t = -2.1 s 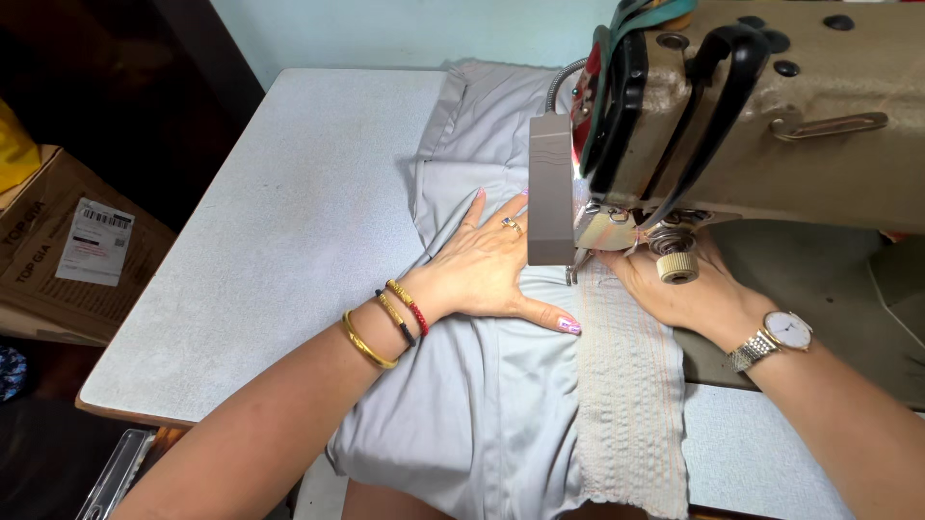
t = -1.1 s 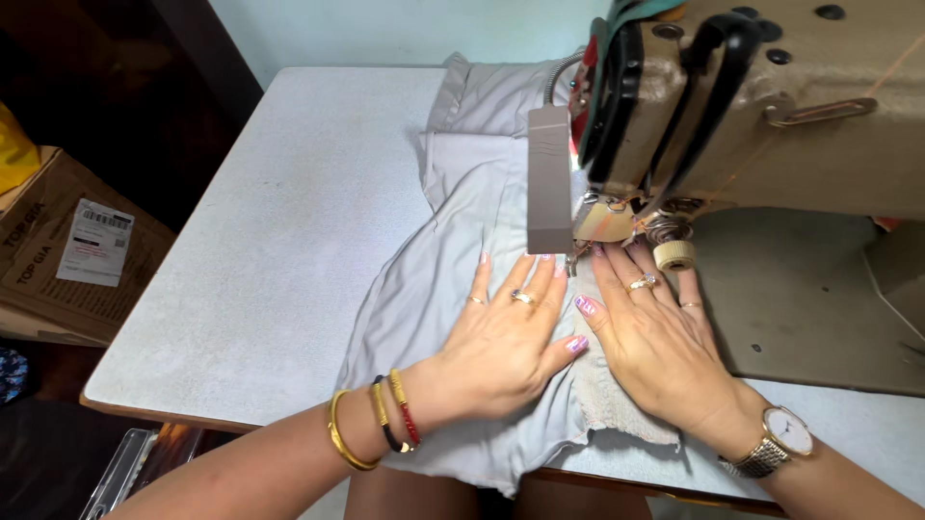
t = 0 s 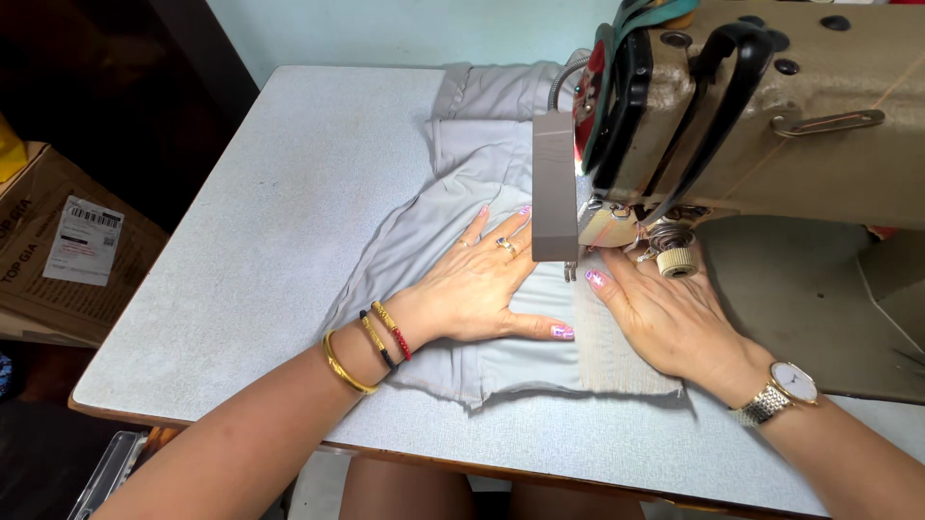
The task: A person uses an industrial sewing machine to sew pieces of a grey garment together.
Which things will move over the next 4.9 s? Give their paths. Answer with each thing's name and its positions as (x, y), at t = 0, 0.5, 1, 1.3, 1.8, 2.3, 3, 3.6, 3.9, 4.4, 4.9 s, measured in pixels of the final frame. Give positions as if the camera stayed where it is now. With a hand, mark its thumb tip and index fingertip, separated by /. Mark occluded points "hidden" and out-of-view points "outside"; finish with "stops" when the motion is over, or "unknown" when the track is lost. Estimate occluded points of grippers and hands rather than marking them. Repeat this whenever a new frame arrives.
grey garment with shirred waistband: (499, 209) (500, 189) (482, 165) (477, 168) (490, 180) (488, 169) (492, 175) (409, 321) (445, 373) (539, 425) (582, 431)
left hand: (571, 336)/(562, 226) (568, 304)/(564, 205) (561, 275)/(560, 186) (566, 261)/(572, 184) (553, 296)/(527, 277) (545, 266)/(570, 222) (500, 217)/(474, 167) (569, 443)/(509, 440) (644, 499)/(564, 488) (567, 383)/(555, 293) (589, 381)/(551, 287)
right hand: (599, 280)/(604, 254) (578, 241)/(585, 225) (567, 235)/(580, 210) (563, 243)/(577, 235) (594, 288)/(592, 247) (596, 270)/(582, 250) (609, 258)/(632, 285) (583, 340)/(632, 307) (628, 295)/(694, 290) (584, 395)/(606, 317) (619, 389)/(609, 316)

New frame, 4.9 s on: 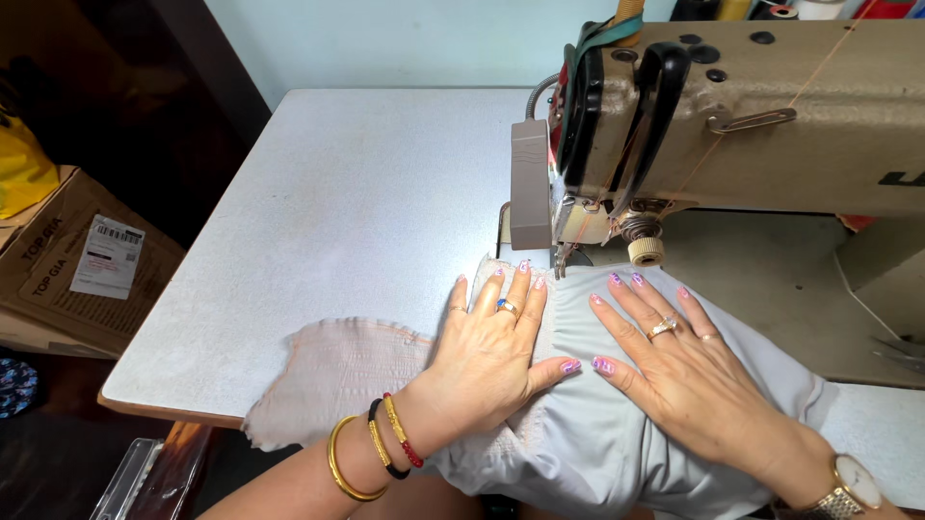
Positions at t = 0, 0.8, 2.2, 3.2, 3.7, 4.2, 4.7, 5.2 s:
grey garment with shirred waistband: (571, 412) (605, 392) (598, 395) (606, 372) (606, 362) (602, 349) (597, 374) (605, 375)
left hand: (576, 365)/(540, 280) (582, 330)/(538, 255) (586, 362)/(552, 283) (588, 348)/(541, 253) (589, 318)/(552, 226) (601, 284)/(560, 203) (573, 333)/(545, 272) (575, 338)/(541, 270)
right hand: (604, 372)/(593, 305) (614, 330)/(596, 271) (590, 329)/(606, 276) (610, 289)/(608, 248) (608, 262)/(603, 229) (609, 232)/(615, 217) (588, 305)/(606, 263) (604, 294)/(599, 252)

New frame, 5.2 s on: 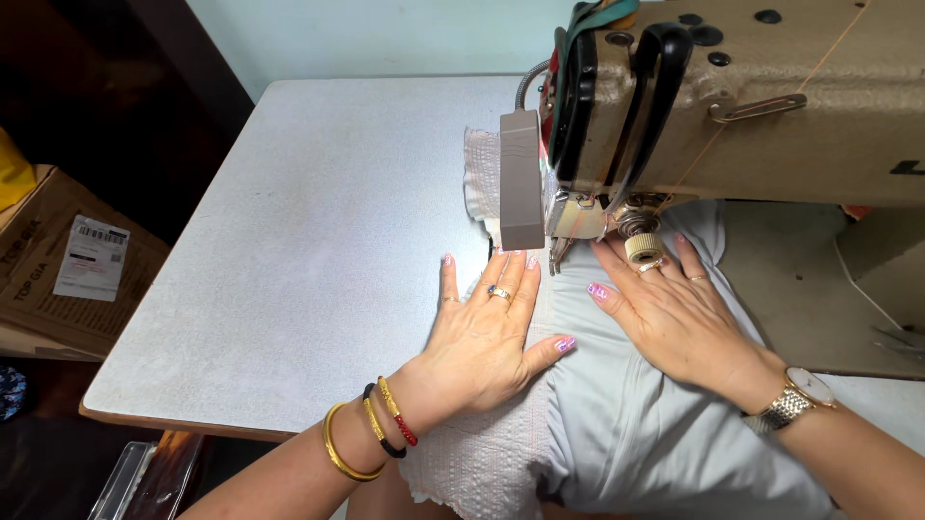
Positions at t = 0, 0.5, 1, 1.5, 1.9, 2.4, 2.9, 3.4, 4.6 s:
grey garment with shirred waistband: (600, 376) (610, 369) (611, 357) (618, 347) (602, 365) (606, 357) (612, 346) (617, 327) (638, 278)
left hand: (568, 339)/(532, 267) (574, 322)/(535, 243) (582, 292)/(540, 214) (579, 277)/(541, 205) (569, 350)/(534, 264) (569, 348)/(532, 257) (580, 319)/(539, 226) (578, 295)/(544, 213) (565, 316)/(548, 240)
right hand: (598, 291)/(592, 247) (595, 262)/(598, 233) (591, 230)/(603, 216) (590, 226)/(617, 237) (587, 317)/(591, 261) (597, 302)/(593, 249) (597, 276)/(597, 248) (580, 241)/(587, 230) (574, 287)/(586, 251)

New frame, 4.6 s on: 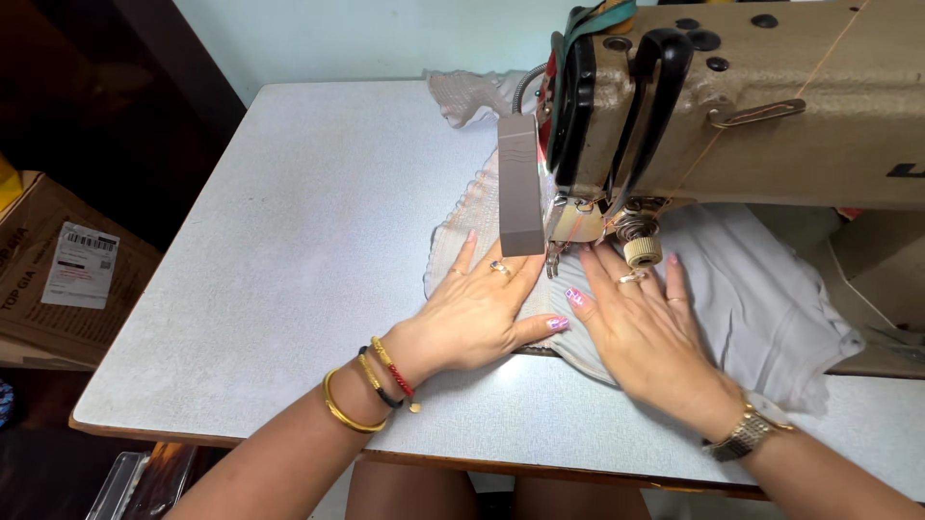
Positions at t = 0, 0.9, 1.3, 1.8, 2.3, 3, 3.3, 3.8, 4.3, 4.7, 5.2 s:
grey garment with shirred waistband: (636, 282) (588, 271) (586, 259) (590, 252) (590, 242) (391, 312) (463, 348) (489, 419) (489, 420) (497, 409) (497, 382)
left hand: (563, 321)/(546, 245) (558, 306)/(553, 231) (556, 288)/(555, 226) (540, 253)/(547, 221) (515, 188)/(519, 161) (520, 400)/(480, 421) (580, 459)/(518, 455) (561, 359)/(529, 277) (571, 367)/(531, 272) (572, 354)/(529, 260) (566, 331)/(536, 234)
right hand: (572, 292)/(583, 255) (586, 267)/(591, 249) (564, 234)/(594, 267) (590, 230)/(598, 222) (611, 240)/(630, 262) (551, 325)/(596, 293) (609, 313)/(638, 273) (567, 372)/(583, 297) (583, 369)/(580, 296) (593, 349)/(582, 280) (597, 318)/(584, 259)

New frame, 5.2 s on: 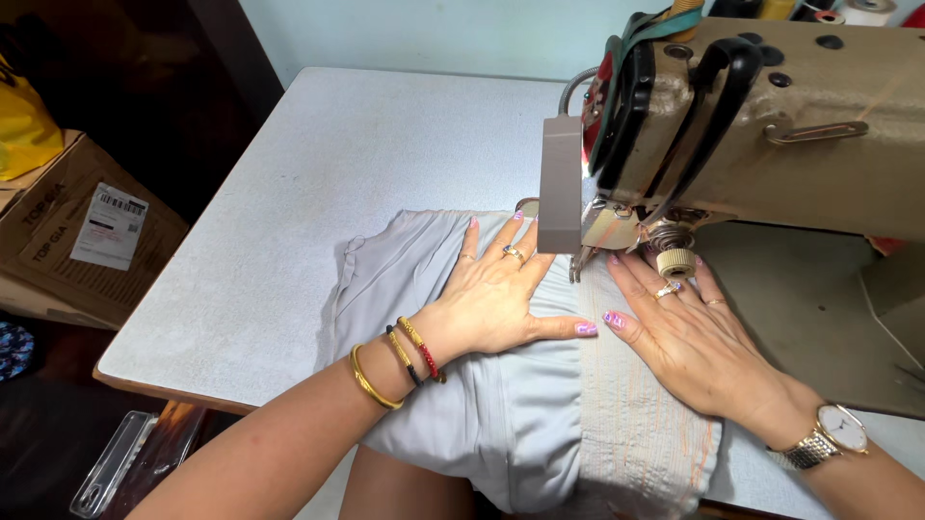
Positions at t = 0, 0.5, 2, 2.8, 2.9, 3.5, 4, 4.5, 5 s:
grey garment with shirred waistband: (513, 376) (513, 347) (519, 361) (516, 327) (516, 326) (521, 303) (528, 315) (537, 314) (532, 304)
left hand: (589, 330)/(566, 233) (582, 304)/(576, 201) (594, 342)/(570, 235) (588, 321)/(582, 209) (588, 316)/(582, 208) (590, 291)/(591, 201) (579, 346)/(555, 280) (579, 361)/(551, 267) (573, 334)/(572, 238)
right hand: (619, 323)/(611, 263) (616, 289)/(613, 247) (606, 295)/(618, 258) (583, 234)/(602, 226) (583, 230)/(601, 221) (589, 200)/(596, 184) (590, 306)/(605, 260) (603, 302)/(612, 256) (603, 280)/(609, 252)

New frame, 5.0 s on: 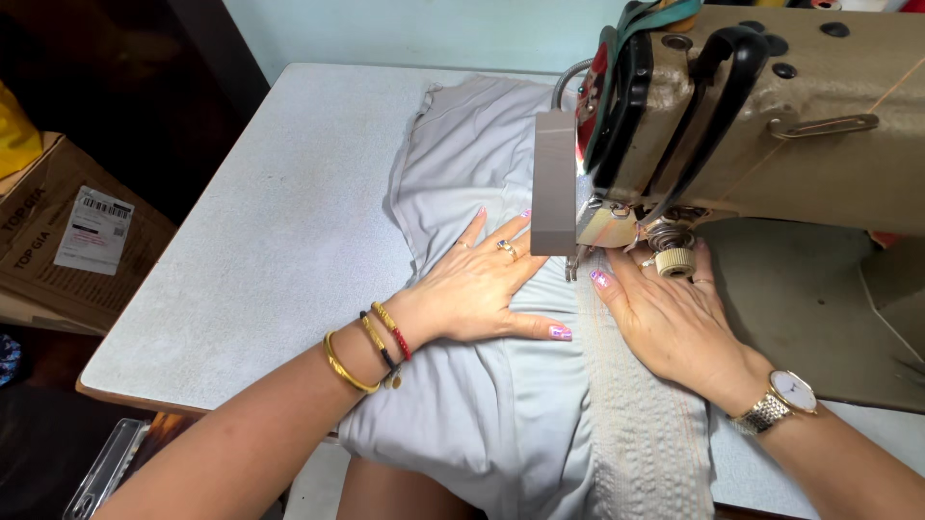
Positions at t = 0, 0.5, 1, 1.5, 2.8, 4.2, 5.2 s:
grey garment with shirred waistband: (528, 303) (509, 306) (507, 287) (502, 259) (496, 220) (495, 188) (492, 169)
left hand: (570, 334)/(567, 234) (554, 292)/(568, 215) (552, 265)/(568, 191) (556, 341)/(557, 280) (555, 267)/(568, 231) (553, 212)/(560, 184) (529, 279)/(521, 248)
right hand: (600, 278)/(605, 248) (589, 254)/(597, 234) (591, 251)/(605, 232) (593, 311)/(601, 261) (595, 263)/(599, 236) (590, 224)/(591, 191) (612, 272)/(631, 258)

